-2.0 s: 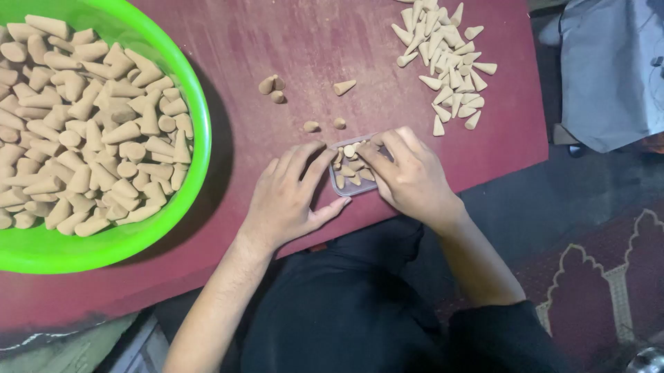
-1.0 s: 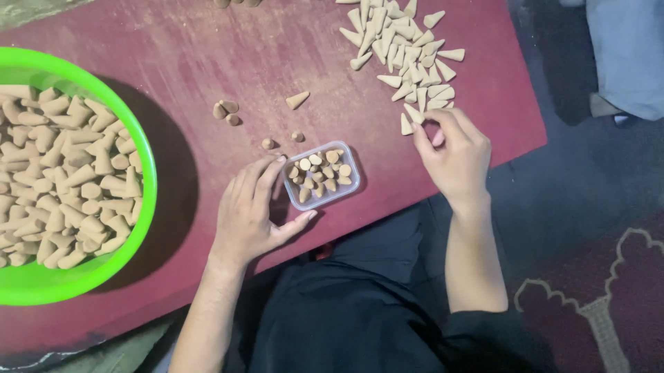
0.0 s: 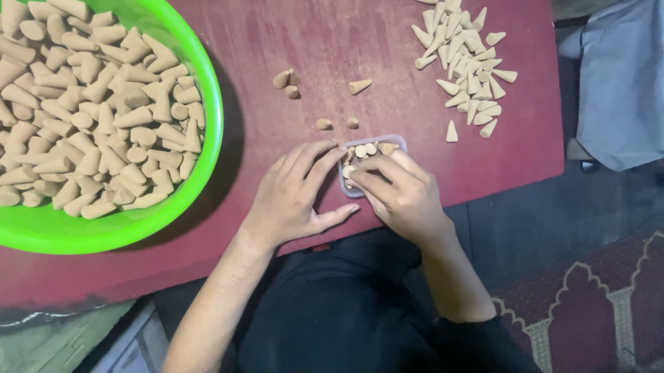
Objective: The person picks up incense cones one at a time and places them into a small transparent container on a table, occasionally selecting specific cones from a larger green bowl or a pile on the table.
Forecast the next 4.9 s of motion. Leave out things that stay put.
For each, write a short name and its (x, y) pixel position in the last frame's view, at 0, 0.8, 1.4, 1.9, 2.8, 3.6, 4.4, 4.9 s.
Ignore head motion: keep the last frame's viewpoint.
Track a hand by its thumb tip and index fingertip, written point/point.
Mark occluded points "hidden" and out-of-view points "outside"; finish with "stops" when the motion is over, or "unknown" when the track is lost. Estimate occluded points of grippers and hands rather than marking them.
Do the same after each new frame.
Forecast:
pale incense cone: (451, 133) (451, 133) (455, 132) (386, 192) (357, 185) (371, 189) hidden hidden
left hand: (354, 203)/(347, 149) (362, 195)/(357, 173) (360, 194)/(356, 173) (359, 197)/(353, 173) (352, 189)/(353, 169) (360, 199)/(359, 171) (361, 208)/(372, 201) (361, 209)/(366, 206)
right hand: (353, 172)/(350, 176) (454, 144)/(465, 138) (452, 138)/(462, 130) (391, 199)/(394, 195) (356, 193)/(355, 187) (408, 206)/(409, 195) (469, 172)/(467, 169) (469, 171)/(468, 169)

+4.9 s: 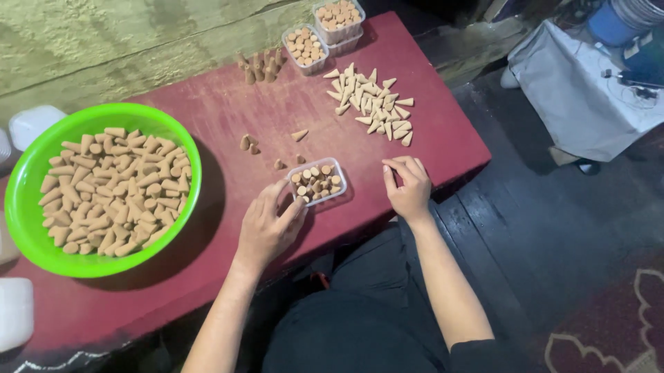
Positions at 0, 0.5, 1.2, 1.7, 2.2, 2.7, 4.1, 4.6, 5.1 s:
pale incense cone: (389, 131) (389, 129) (374, 165) (324, 191) (308, 192) (313, 194) hidden hidden hidden
pale incense cone: hidden hidden hidden hidden hidden hidden (317, 159) (306, 171) (307, 175)
left hand: (303, 206)/(301, 200) (302, 202)/(304, 193) (286, 189)/(294, 187) (281, 188)/(291, 186) (281, 191)/(291, 188) (284, 188)/(293, 185) stops
right hand: (386, 165)/(383, 162) (382, 129)/(383, 119) (368, 155)/(377, 157) (312, 179)/(316, 178) (292, 183)/(294, 183) (299, 190)/(299, 187) (327, 167)/(318, 161) (317, 180)/(308, 173) (311, 189)/(312, 183)

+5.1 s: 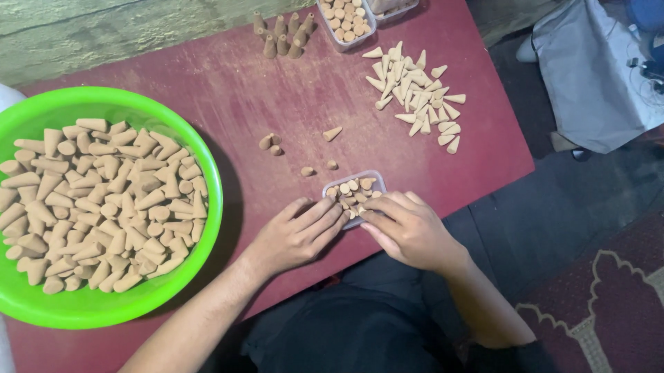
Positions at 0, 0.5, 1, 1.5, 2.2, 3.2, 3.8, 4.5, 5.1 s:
pale incense cone: hidden hidden hidden hidden hidden (441, 119) (420, 177) (378, 272) (390, 228)
pale incense cone: hidden hidden hidden hidden hidden hidden (429, 180) (372, 265) (296, 248)
left hand: (332, 225)/(345, 216) (339, 232)/(354, 218) (334, 241)/(331, 216) (308, 232)/(300, 215) (300, 229)/(292, 214) (298, 227)/(288, 206) (333, 242)/(327, 225) (363, 276)/(366, 266) (287, 256)/(284, 251)
right hand: (363, 225)/(362, 216) (385, 218)/(383, 209) (438, 137)/(460, 122) (445, 133)/(450, 125) (460, 134)/(452, 131) (435, 125)/(440, 109) (425, 190)/(427, 178) (376, 277)/(375, 270) (399, 231)/(397, 226)

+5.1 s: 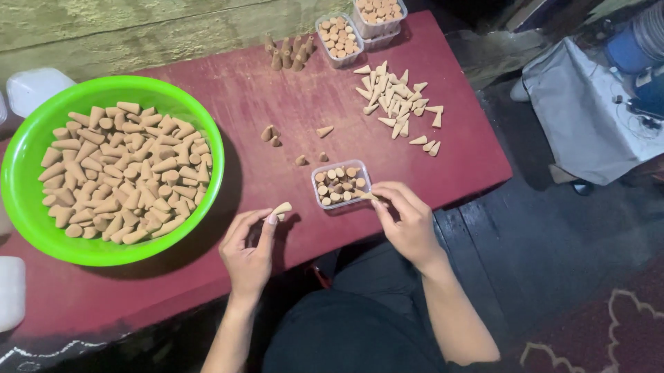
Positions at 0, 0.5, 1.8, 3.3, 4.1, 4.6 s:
pale incense cone: hidden hidden (375, 162) (349, 180) hidden hidden
pale incense cone: (281, 209) (284, 208) (324, 193) (336, 202) (327, 172) (324, 173)
left hand: (273, 216)/(271, 211) (276, 215)/(274, 210) (319, 198)/(317, 194) (330, 209)/(330, 205) (290, 194)/(290, 187) (288, 196)/(287, 187)
right hand: (372, 198)/(370, 192) (359, 192)/(355, 190) (379, 166)/(381, 161) (355, 209)/(355, 187) (332, 177)/(326, 175) (331, 177)/(323, 176)

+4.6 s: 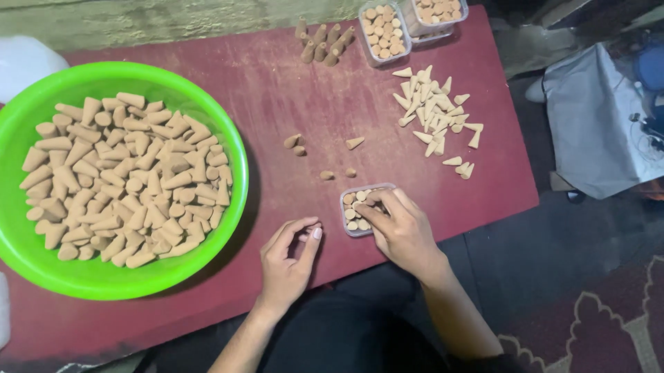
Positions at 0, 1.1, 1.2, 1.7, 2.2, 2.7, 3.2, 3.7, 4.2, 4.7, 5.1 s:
pale incense cone: hidden (463, 118) (462, 122) (421, 161) (434, 176) (438, 177) (446, 169) (421, 202) (382, 211) (373, 214) (371, 212)
pale incense cone: hidden hidden hidden (411, 156) (422, 170) (417, 174) stops
pale incense cone: hidden hidden hidden (412, 163) (426, 173) (426, 170) (432, 169) stops
left hand: (318, 229)/(317, 219) (324, 227)/(319, 216) (323, 227)/(319, 217) (337, 223)/(334, 210) (309, 227)/(305, 215) (347, 179)/(347, 165) (348, 180)/(351, 163) (362, 207)/(364, 192) (367, 204)/(369, 186) stops
right hand: (366, 211)/(357, 209) (463, 126)/(458, 115) (467, 124)/(461, 120) (417, 161)/(419, 152) (430, 178)/(433, 169) (435, 175)/(437, 168) (446, 171)/(451, 164) (422, 204)/(428, 200) (388, 214)/(384, 214) (382, 218)/(371, 219) (387, 217)/(372, 219)

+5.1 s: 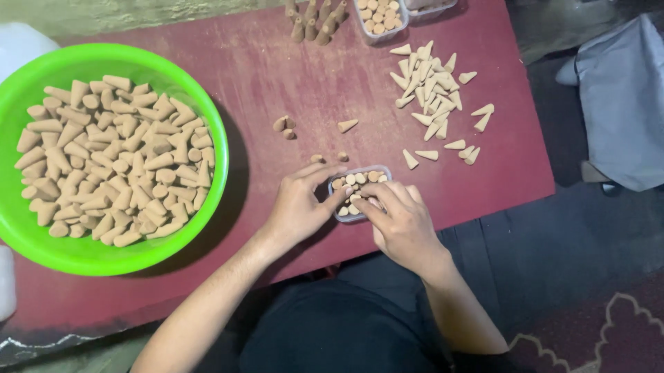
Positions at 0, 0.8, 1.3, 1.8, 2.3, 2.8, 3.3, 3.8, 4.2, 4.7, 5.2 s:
pale incense cone: (410, 160) (414, 157) (411, 191) (366, 193) (364, 195) hidden hidden hidden hidden hidden hidden
pale incense cone: (427, 154) (427, 154) (427, 154) (427, 154) (427, 154) (425, 154) (359, 189) (355, 191) (357, 191) hidden hidden
pale incense cone: (483, 110) (483, 110) (483, 110) (483, 110) (483, 110) (483, 110) (483, 110) (483, 110) (483, 110) (474, 108) (465, 106)
left hand: (349, 189)/(351, 169) (344, 164)/(344, 148) (352, 210)/(359, 198) (357, 221)/(358, 201) (356, 222)/(358, 201) (358, 221)/(358, 189) (352, 218)/(347, 193) (348, 212)/(345, 192) (352, 218)/(353, 193) (367, 228)/(374, 202) (360, 226)/(367, 202)
right hand: (372, 203)/(356, 204) (414, 166)/(422, 157) (418, 195)/(424, 188) (376, 199)/(368, 194) (386, 203)/(369, 202) (437, 160)/(433, 154) (363, 193)/(360, 187) (365, 194)/(351, 198) (376, 203)/(359, 203) (471, 127)/(477, 101) (471, 113)/(475, 92)

